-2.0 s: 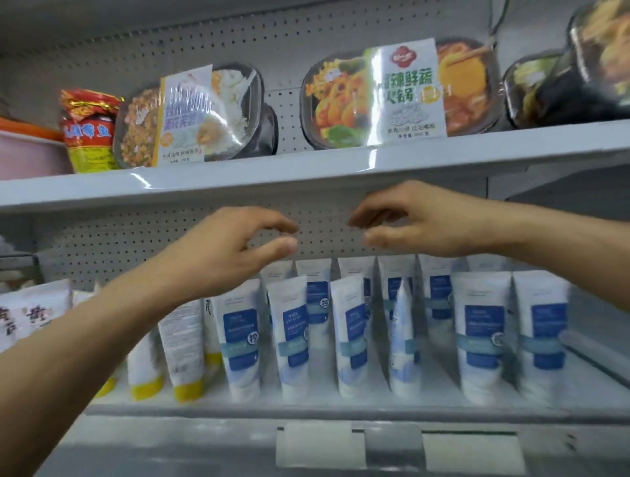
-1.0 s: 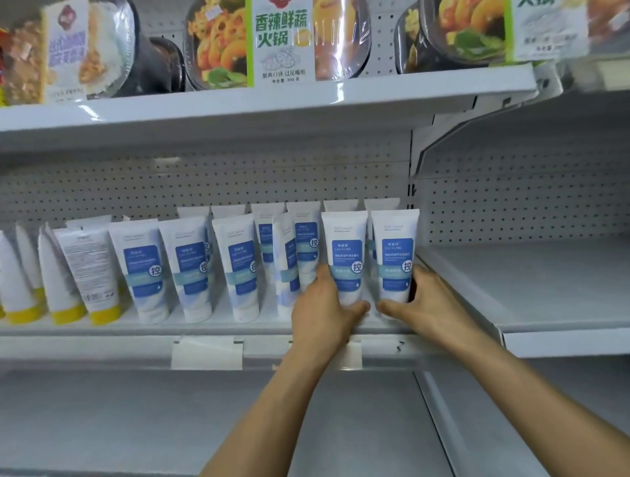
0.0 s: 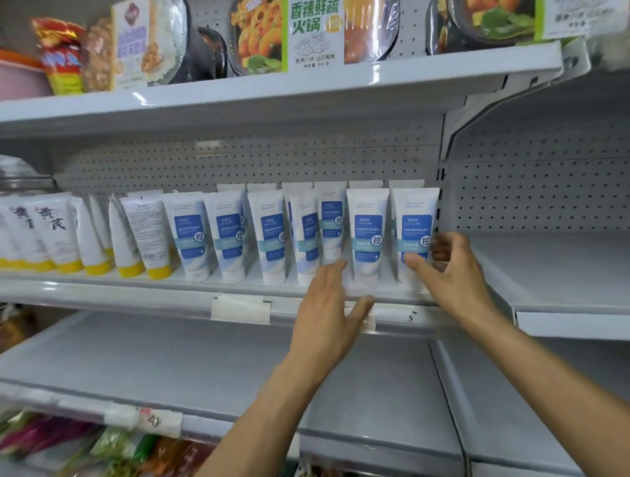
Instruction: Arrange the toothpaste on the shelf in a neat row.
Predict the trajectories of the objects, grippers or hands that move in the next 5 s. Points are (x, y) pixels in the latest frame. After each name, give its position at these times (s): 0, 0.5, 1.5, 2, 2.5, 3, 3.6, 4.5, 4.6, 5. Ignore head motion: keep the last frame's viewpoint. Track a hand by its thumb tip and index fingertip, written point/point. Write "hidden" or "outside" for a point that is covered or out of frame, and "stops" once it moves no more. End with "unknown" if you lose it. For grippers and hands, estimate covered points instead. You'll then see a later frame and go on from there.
white tube with blue label: (306, 237) (306, 237) (326, 231) (324, 231) (320, 235) stops
white tube with blue label: (270, 237) (270, 237) (287, 229) stops
white tube with blue label: (189, 236) (189, 236) (189, 236) (189, 236) (189, 236) (189, 236) (208, 228) (206, 228) (204, 228) (202, 234)
left hand: (372, 295)/(349, 257) (281, 266)/(256, 225) (295, 269)/(281, 239) (296, 268)/(282, 237) (288, 272)/(271, 242) (197, 265)/(173, 240) (216, 264)/(204, 241) (217, 264)/(204, 241) (217, 265)/(204, 243) (205, 281)/(198, 245)
right hand: (403, 254)/(432, 232) (289, 272)/(315, 232) (304, 266)/(338, 250) (305, 265)/(334, 248) (305, 276)/(336, 255) (215, 264)/(238, 232) (219, 261)/(254, 244) (219, 260)/(256, 240) (219, 262)/(254, 242) (223, 274)/(248, 251)

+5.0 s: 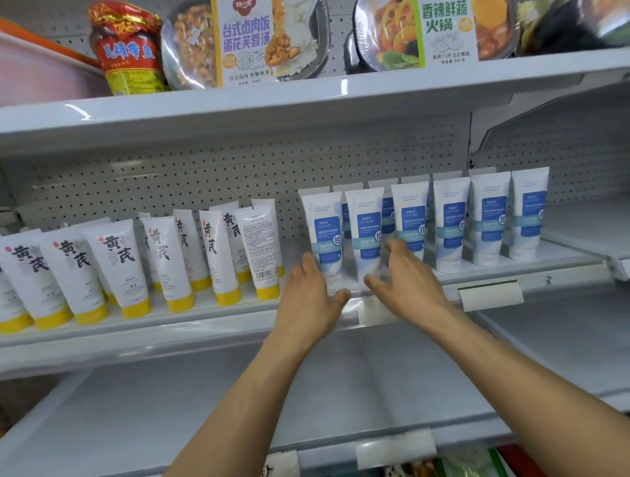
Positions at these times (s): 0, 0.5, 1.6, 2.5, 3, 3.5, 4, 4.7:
white tube with yellow cap: (271, 221) (271, 221) (249, 230) (258, 223) (257, 222) (257, 223) (245, 211) (245, 211)
white tube with yellow cap: (230, 231) (230, 231) (219, 211) (229, 215) (227, 215) (230, 215) (227, 221) (228, 228)
white tube with yellow cap: (192, 249) (192, 249) (192, 249) (192, 249) (192, 249) (192, 249) (192, 249) (195, 222)
left hand: (346, 288)/(319, 252) (292, 289)/(292, 275) (238, 212)/(221, 210) (236, 212)/(239, 207) (234, 216)/(238, 210) (236, 215)/(240, 209) (173, 215)/(192, 205) (199, 222)/(203, 218)
right hand: (367, 276)/(384, 249) (330, 268)/(327, 245) (251, 216)/(266, 214) (261, 213)/(261, 211) (258, 215)/(258, 213) (258, 214)/(260, 213) (225, 203)/(228, 198) (223, 222)/(229, 221)

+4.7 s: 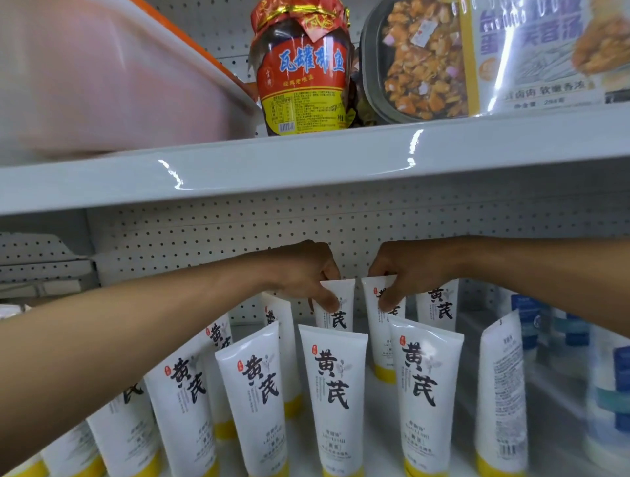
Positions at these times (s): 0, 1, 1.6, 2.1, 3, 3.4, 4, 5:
white tube with yellow cap: (502, 393) (502, 393) (502, 393) (502, 393) (502, 393) (502, 393) (502, 393) (494, 375)
white tube with yellow cap: (427, 398) (427, 398) (427, 398) (427, 398) (427, 398) (427, 398) (427, 398) (422, 382)
white tube with yellow cap: (285, 344) (285, 344) (289, 343) (292, 330) (291, 330) (284, 327) stops
left hand: (342, 307)/(340, 298) (343, 285)/(346, 278) (286, 323)/(295, 315) (296, 309)/(300, 296) (296, 312)/(297, 303) (312, 278)/(315, 264) (404, 317)/(397, 254) (449, 439)/(378, 373)
right hand: (375, 308)/(378, 305) (368, 304)/(368, 297) (325, 311)/(332, 305) (326, 312)/(331, 308) (326, 314)/(332, 307) (330, 280)/(322, 261) (480, 247)/(458, 221) (484, 473)/(493, 384)

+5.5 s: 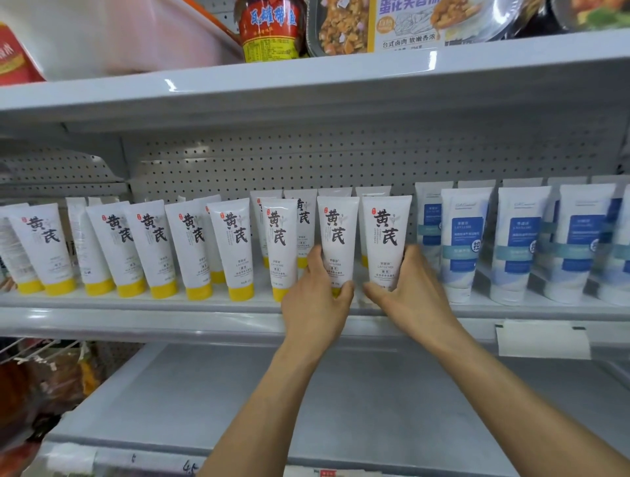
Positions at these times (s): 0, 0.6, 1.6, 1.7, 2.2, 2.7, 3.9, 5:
white tube with yellow cap: (234, 249) (234, 249) (234, 249) (234, 249) (241, 240) (247, 240) (248, 242) (248, 250)
white tube with yellow cap: (210, 226) (210, 226) (210, 226) (210, 226) (210, 226) (210, 226) (210, 226) (198, 216)
left hand: (348, 276)/(320, 241) (354, 278)/(322, 251) (255, 284)/(229, 260) (240, 283)/(209, 255) (257, 276)/(229, 247) (258, 280)/(236, 248) (258, 278)/(234, 244) (168, 200)/(192, 196)
right hand: (365, 284)/(392, 255) (368, 283)/(396, 261) (313, 279)/(326, 260) (287, 276)/(309, 250) (264, 270)/(302, 244) (275, 273)/(306, 255) (277, 277)/(300, 257) (213, 207)/(195, 207)

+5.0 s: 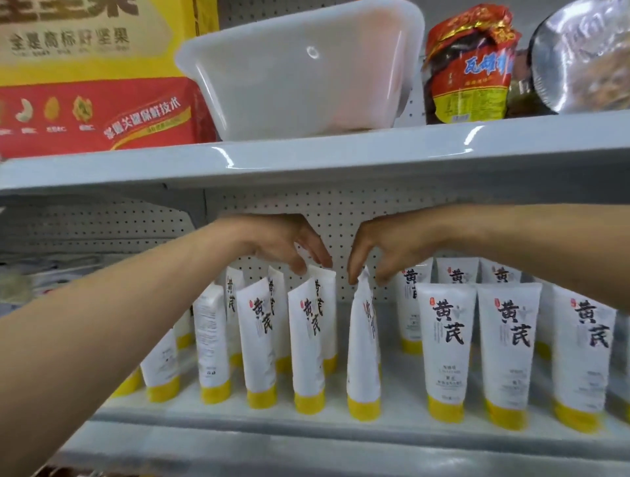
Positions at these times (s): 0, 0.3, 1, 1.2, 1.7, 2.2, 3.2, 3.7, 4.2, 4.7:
white tube with yellow cap: (363, 346) (363, 346) (363, 346) (363, 346) (363, 346) (363, 346) (363, 346) (372, 348) (379, 351) (377, 350)
white tube with yellow cap: (307, 344) (307, 344) (307, 344) (307, 344) (307, 344) (307, 344) (306, 350) (320, 344) (321, 349) (317, 350)
white tube with yellow cap: (357, 298) (352, 296) (359, 294) (361, 291) (361, 291) (363, 292) (350, 278) stops
white tube with yellow cap: (326, 310) (329, 307) (328, 295) (327, 294) (326, 294) (328, 296) (321, 280) stops
left hand: (307, 273)/(333, 268) (322, 284)/(327, 281) (327, 285)/(327, 279) (328, 285)/(328, 279) (328, 285)/(329, 281) (333, 285)/(334, 280) (329, 313)/(320, 272) (330, 311)/(329, 299) (325, 315)/(332, 306) (328, 308)/(333, 294)
right hand: (372, 285)/(345, 284) (357, 288)/(364, 284) (363, 279)/(378, 271) (346, 264)/(359, 268) (358, 278)/(368, 275) (360, 278)/(369, 278) (363, 327)/(342, 316) (359, 322)/(354, 319) (365, 321)/(359, 317) (355, 321)/(359, 316)

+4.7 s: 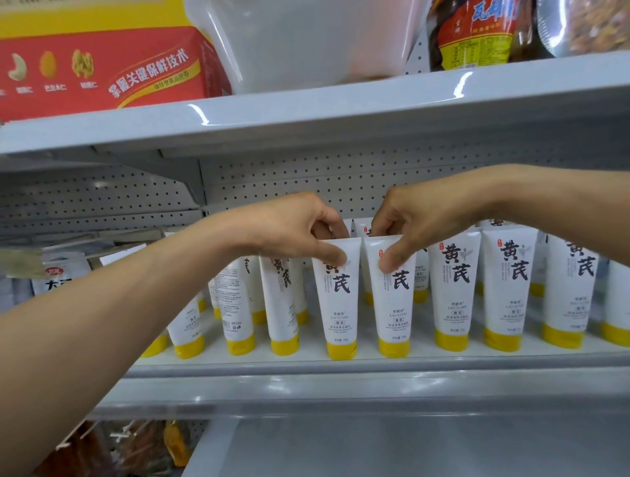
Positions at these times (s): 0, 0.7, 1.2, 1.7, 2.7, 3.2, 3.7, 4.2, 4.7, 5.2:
white tube with yellow cap: (298, 290) (298, 290) (301, 249) (300, 250) (296, 245) (295, 249) (295, 249) (295, 249) hidden hidden
white tube with yellow cap: (255, 290) (255, 290) (262, 259) (263, 256) (260, 250) (252, 243) (252, 243) (252, 243) (252, 243) hidden
left hand: (349, 257)/(351, 246) (240, 248)/(260, 235) (260, 249)/(263, 238) (261, 245)/(266, 230) (257, 246)/(264, 236) (257, 187)/(259, 185) (267, 277)/(265, 252) (212, 247)/(218, 220) (199, 237)/(217, 213) (229, 261)/(244, 243)
right hand: (375, 266)/(376, 263) (264, 229)/(291, 235) (281, 242)/(297, 228) (280, 239)/(292, 234) (282, 224)/(282, 223) (302, 194)/(302, 173) (377, 285)/(364, 274) (321, 256)/(293, 238) (273, 253)/(246, 242) (256, 261)/(259, 261)

